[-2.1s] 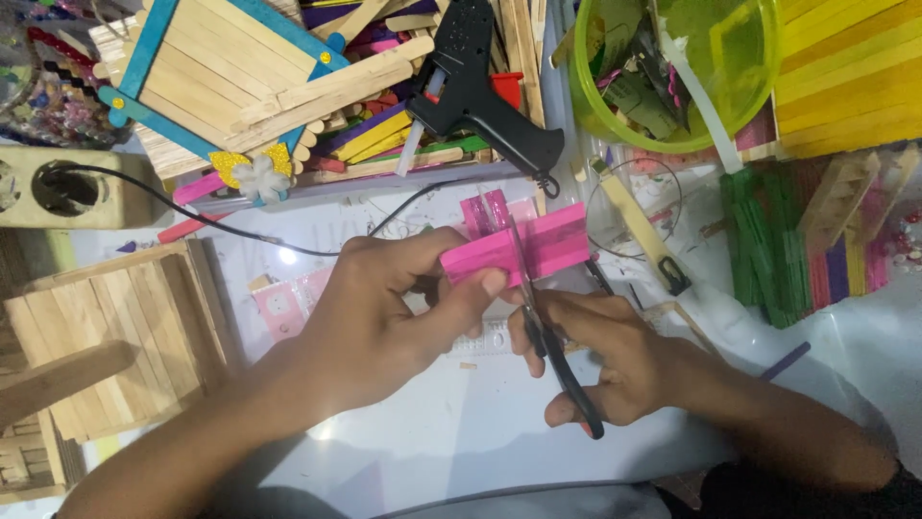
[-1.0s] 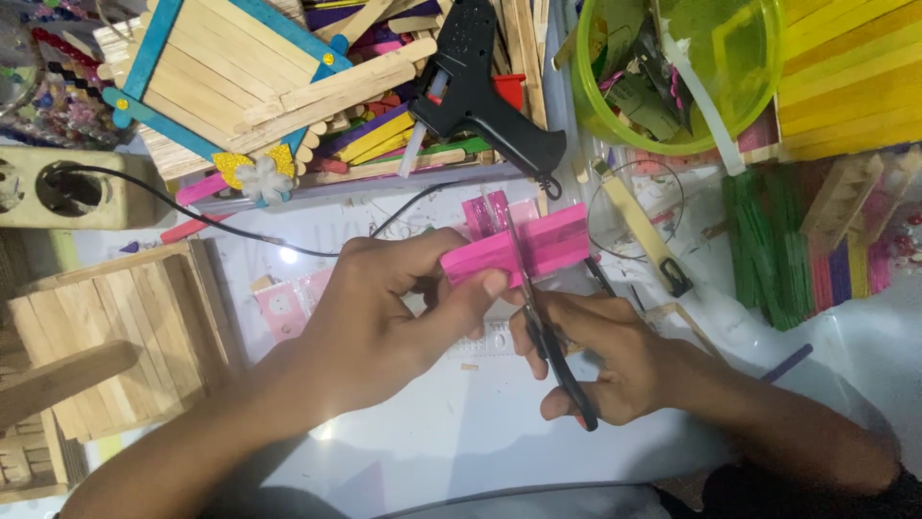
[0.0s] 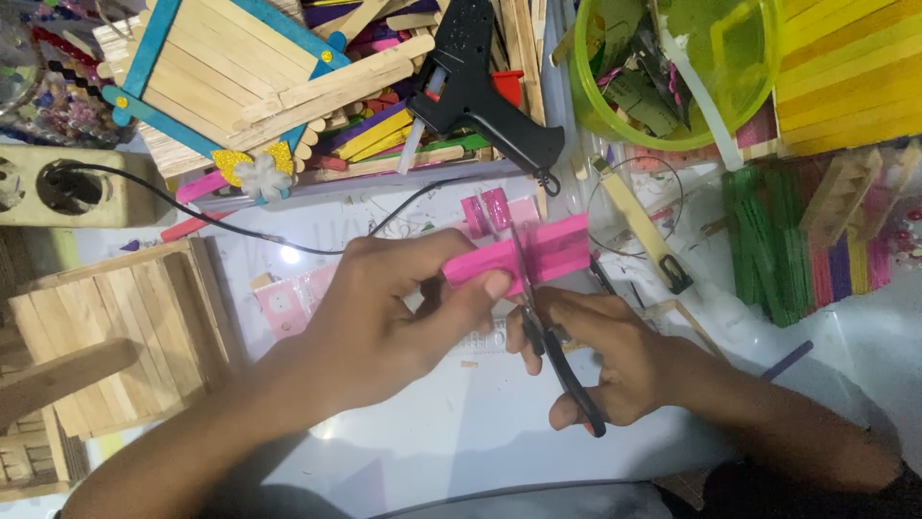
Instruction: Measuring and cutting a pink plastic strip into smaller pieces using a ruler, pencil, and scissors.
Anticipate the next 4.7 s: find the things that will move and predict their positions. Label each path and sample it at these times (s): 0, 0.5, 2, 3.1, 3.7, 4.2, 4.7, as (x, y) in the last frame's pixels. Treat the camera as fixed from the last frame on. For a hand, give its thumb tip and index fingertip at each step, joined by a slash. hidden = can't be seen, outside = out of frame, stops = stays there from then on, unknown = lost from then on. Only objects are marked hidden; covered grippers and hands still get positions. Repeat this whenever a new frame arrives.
right hand: (561, 424)/(518, 335) (553, 422)/(518, 342) (567, 431)/(516, 347) (547, 424)/(522, 355) (534, 417)/(525, 353) stops

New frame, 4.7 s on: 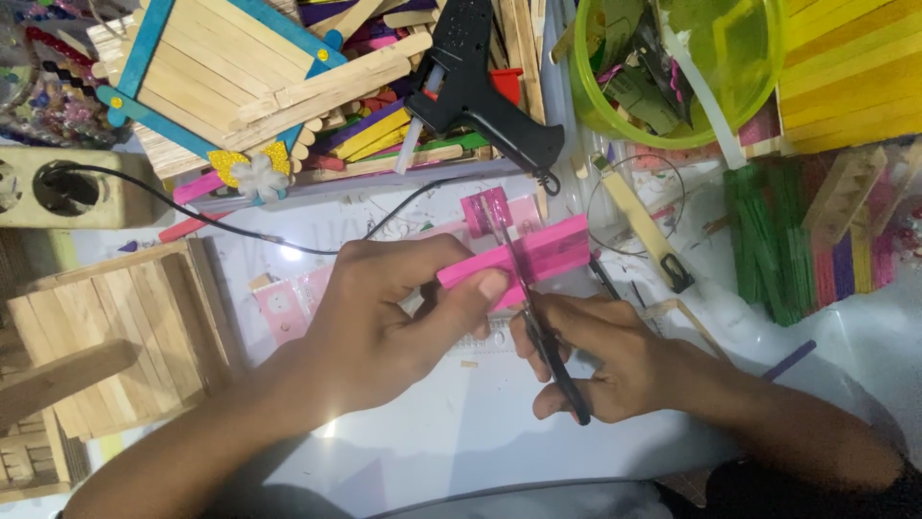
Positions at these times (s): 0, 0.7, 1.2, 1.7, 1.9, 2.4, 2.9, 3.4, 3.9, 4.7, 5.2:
black-handled scissors: (534, 317) (534, 318) (534, 315) (537, 320) (537, 320) (536, 319) (537, 319) (534, 322) (539, 326) (622, 261) (578, 298)
pink strip piece: (478, 275) (478, 275) (480, 277) (490, 296) (489, 295) (490, 296) (490, 298) (490, 303) (497, 308) (503, 286) (442, 230)
pink strip piece: (555, 249) (552, 244) (548, 242) (555, 260) (554, 260) (553, 259) (552, 257) (554, 262) (559, 268) (474, 187) (474, 187)
left hand: (498, 273)/(488, 318) (498, 272)/(487, 316) (488, 264)/(488, 313) (496, 285)/(491, 330) (496, 284)/(484, 331) (495, 283)/(480, 331) (495, 282)/(483, 330) (498, 289)/(484, 337) (503, 295)/(483, 350) (503, 289)/(504, 320) (456, 272)/(451, 191)
right hand: (534, 415)/(521, 347) (531, 408)/(514, 313) (531, 408)/(520, 342) (533, 414)/(523, 345) (537, 416)/(525, 349) (535, 409)/(522, 349) (533, 408)/(520, 340) (532, 413)/(520, 344) (533, 415)/(524, 349) (578, 364)/(581, 262) (614, 355)/(576, 288)

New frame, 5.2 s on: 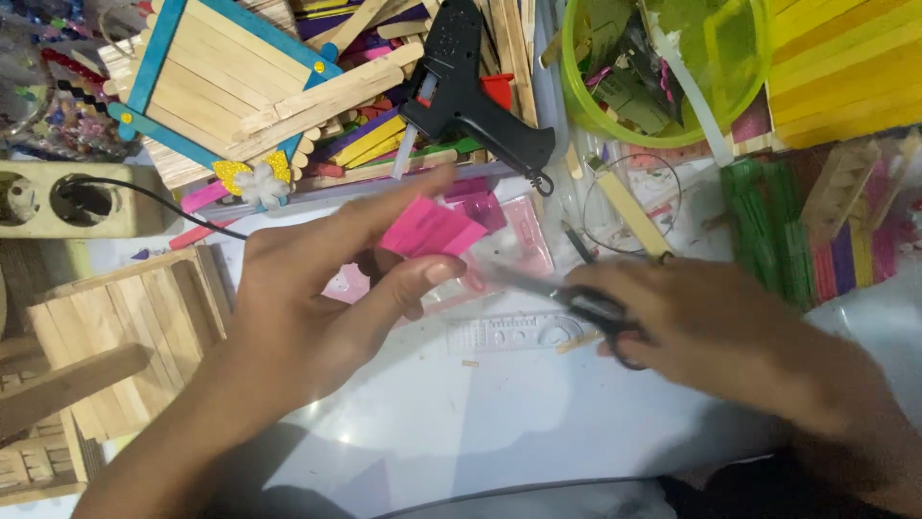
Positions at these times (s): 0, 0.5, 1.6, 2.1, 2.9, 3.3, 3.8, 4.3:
black-handled scissors: (573, 297) (563, 318) stops
pink strip piece: (434, 232) (426, 264) (503, 286) (502, 315) (513, 304) (444, 201) (407, 193) (399, 185)
pink strip piece: (468, 189) (468, 189) (468, 189) (468, 189) (468, 189) (468, 189) (468, 189) (457, 258)
small glossy pink piece: (484, 215) (478, 221) (541, 293) (539, 323) (535, 311) (532, 313) (481, 283) (490, 288)
left hand: (449, 272)/(442, 195) (461, 288)/(426, 239) (492, 301)/(495, 290) (496, 325)/(493, 301) (511, 329)/(512, 289) (441, 244)/(428, 183) (393, 226)/(401, 158) (388, 218)/(397, 154)
right hand: (614, 353)/(575, 287) (497, 275)/(482, 230) (506, 309)/(514, 265) (495, 376)/(506, 271) (499, 339)/(518, 277) (511, 375)/(531, 258) (462, 259)/(459, 205) (465, 293)/(465, 267)

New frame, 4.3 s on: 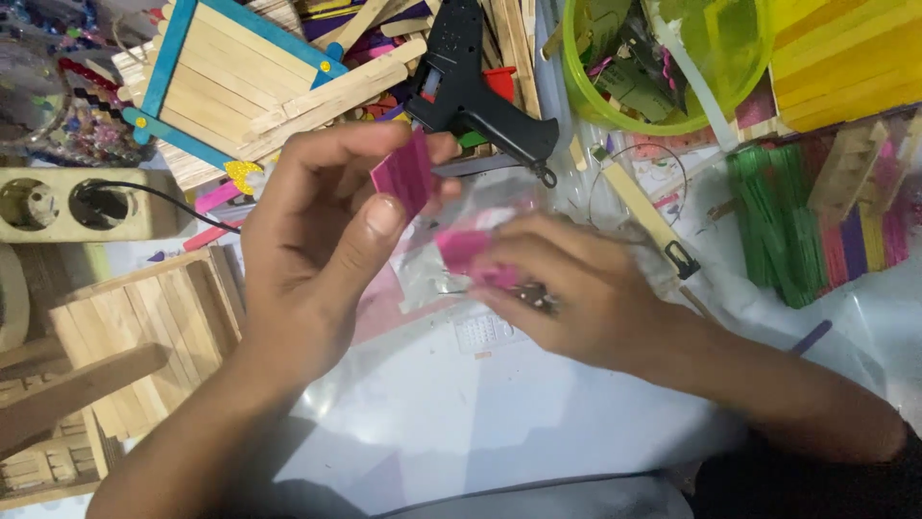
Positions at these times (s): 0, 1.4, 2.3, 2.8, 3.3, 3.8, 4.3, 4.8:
pink strip piece: (403, 176) (522, 288) (506, 285) (521, 262) (520, 265) (538, 282) (542, 276) (535, 270)
pink strip piece: (462, 249) (532, 286) (516, 287) (526, 260) (527, 260) (544, 276) (547, 271) (534, 276)
small glossy pink piece: (496, 274) (542, 287) (526, 288) (534, 264) (536, 269) (548, 289) (553, 275) (549, 263)
left hand: (394, 208)/(401, 146) (518, 315)/(514, 273) (526, 318)/(517, 269) (534, 309)/(517, 258) (497, 283)/(511, 257) (500, 292)/(528, 266) (513, 286)/(528, 269) (511, 285)/(515, 269)
right hand: (471, 285)/(471, 259) (507, 301)/(527, 254) (524, 323)/(532, 248) (541, 276)/(546, 270) (555, 271)/(558, 268) (560, 275)/(562, 252) (534, 297)/(536, 255) (537, 279)/(542, 243)

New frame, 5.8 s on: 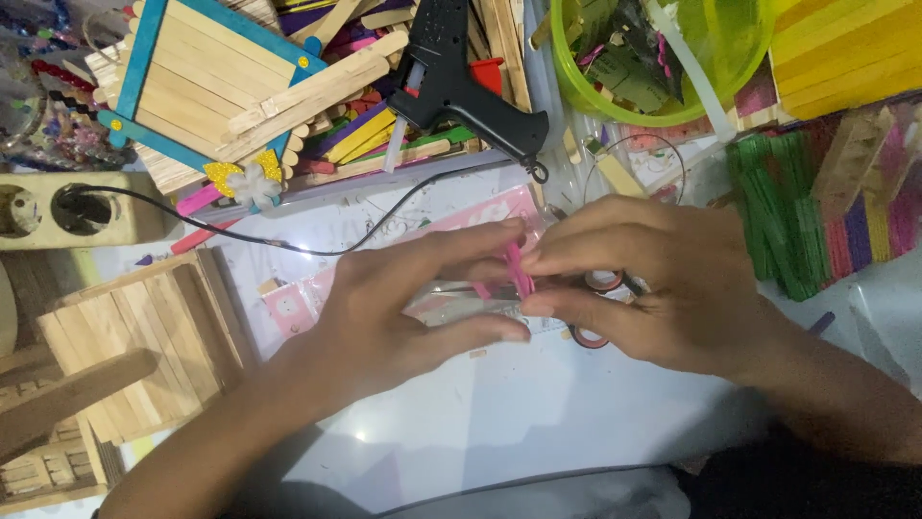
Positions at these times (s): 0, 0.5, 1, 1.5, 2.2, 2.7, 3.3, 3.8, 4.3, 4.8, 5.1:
pink strip piece: (516, 271) (485, 256) (477, 260) (487, 262) (441, 289) (469, 288) (485, 261) (479, 262) (489, 280) (482, 295) (486, 315)
pink strip piece: (484, 288) (484, 288) (484, 288) (484, 288) (498, 270) (507, 257) (510, 238) (496, 235) (501, 266) (494, 283) (492, 307)
small glossy pink piece: (524, 271) (575, 225) (624, 172) (685, 148) stops
left hand: (520, 334)/(513, 233) (500, 291)/(487, 208) (496, 293)/(476, 214) (505, 302)/(485, 219) (440, 327)/(464, 250) (469, 299)/(471, 273) (486, 275)/(479, 257) (493, 283)/(465, 263) (459, 274)/(465, 285) (477, 306)/(470, 292) (496, 342)/(483, 301)
right hand: (523, 313)/(533, 270) (622, 212)/(611, 229) (617, 232)/(635, 195) (652, 240)/(689, 163) (489, 286)/(478, 273) (505, 270)/(498, 247) (526, 237)/(529, 241) (506, 233)/(503, 235) (516, 281)/(519, 278) (490, 291)/(498, 290) (503, 309)/(504, 310)

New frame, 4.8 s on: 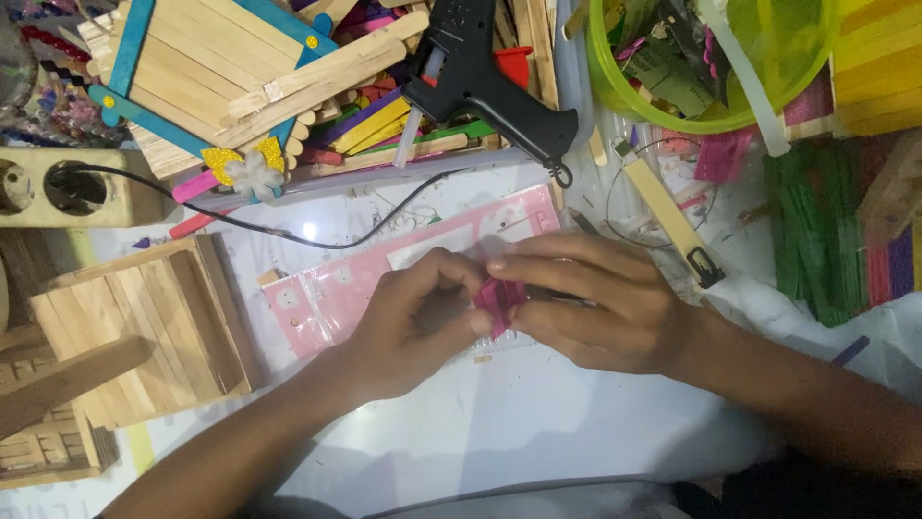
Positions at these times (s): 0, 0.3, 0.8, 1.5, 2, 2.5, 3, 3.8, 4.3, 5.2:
pink strip piece: (493, 306) (496, 328) (501, 330) (478, 339) stops
pink strip piece: (509, 298) (504, 324) (506, 326) (486, 341) stops
blue-edged popsicle stick frame: (212, 68) (212, 68) (212, 68) (212, 40) (163, 45) (110, 54) (74, 32) outside outside outside
plain wooden stick panel: (160, 143) (160, 143) (160, 143) (160, 143) (293, 81) (281, 80) (231, 39) (165, 21) (148, 41) outside
long plain wooden stick: (329, 61) (329, 61) (329, 61) (344, 57) (326, 0) (329, 1) outside outside outside outside
long plain wooden stick: (313, 89) (313, 89) (313, 89) (331, 80) (300, 29) outside outside outside outside hidden
left hand: (488, 318)/(480, 301) (505, 357)/(494, 312) (492, 352)/(492, 297) (272, 111)/(277, 79) (320, 147)/(274, 58) (298, 118)/(255, 96) (231, 54)/(156, 120) (198, 147)/(180, 68) (266, 119)/(275, 75) (370, 15)/outside
right hand: (502, 302)/(511, 302) (515, 323)/(516, 323) (503, 329)/(512, 325) (481, 342)/(501, 337) (485, 339)/(496, 336) (484, 342)/(492, 336) (485, 341)/(493, 337) (486, 343)/(494, 340) stops

